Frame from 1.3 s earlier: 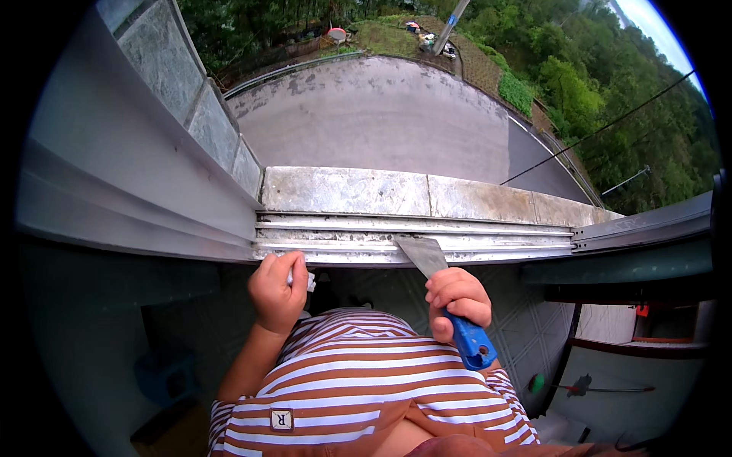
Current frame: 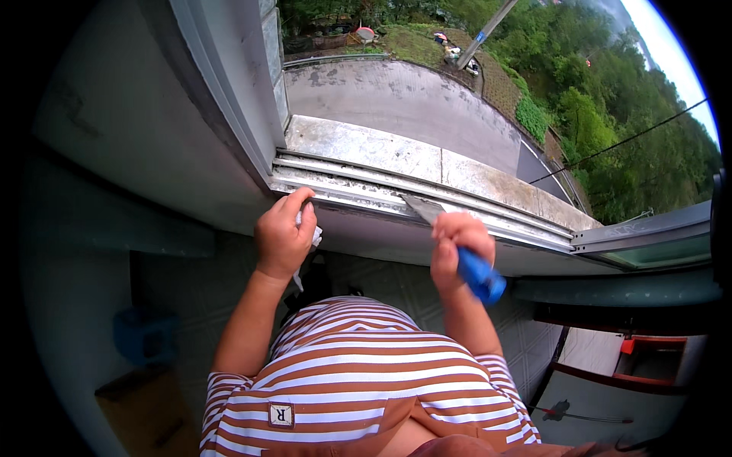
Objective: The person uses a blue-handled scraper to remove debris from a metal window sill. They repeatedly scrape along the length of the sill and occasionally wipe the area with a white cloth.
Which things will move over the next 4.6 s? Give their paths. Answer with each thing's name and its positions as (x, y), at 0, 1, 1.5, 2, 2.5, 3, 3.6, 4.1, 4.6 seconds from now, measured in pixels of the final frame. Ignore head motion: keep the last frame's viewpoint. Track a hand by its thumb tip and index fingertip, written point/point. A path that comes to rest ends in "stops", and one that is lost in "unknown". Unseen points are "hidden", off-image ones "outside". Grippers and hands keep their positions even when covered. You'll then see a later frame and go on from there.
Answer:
blue-handled metal scraper: (454, 246) (467, 260) (453, 254) (482, 169) (466, 147) (453, 146) (500, 92) (448, 265) (412, 254)
right hand: (435, 234)/(454, 233) (449, 272)/(467, 250) (437, 259)/(450, 242) (466, 160)/(469, 167) (458, 125)/(460, 142) (444, 117)/(447, 136) (505, 70)/(501, 83) (431, 276)/(447, 253) (392, 267)/(404, 248)

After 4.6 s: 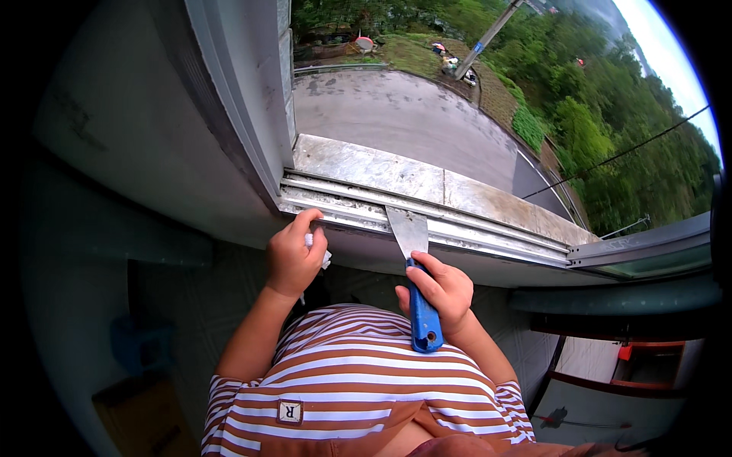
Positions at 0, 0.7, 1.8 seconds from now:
blue-handled metal scraper: (417, 274) (401, 274) (434, 188)
crumpled white cloth: (319, 251) (358, 290) (432, 235)
left hand: (319, 230)/(319, 215) (398, 349)/(417, 317) (462, 203)/(459, 175)
right hand: (397, 286)/(410, 269) (379, 275)/(390, 262) (399, 191)/(426, 164)

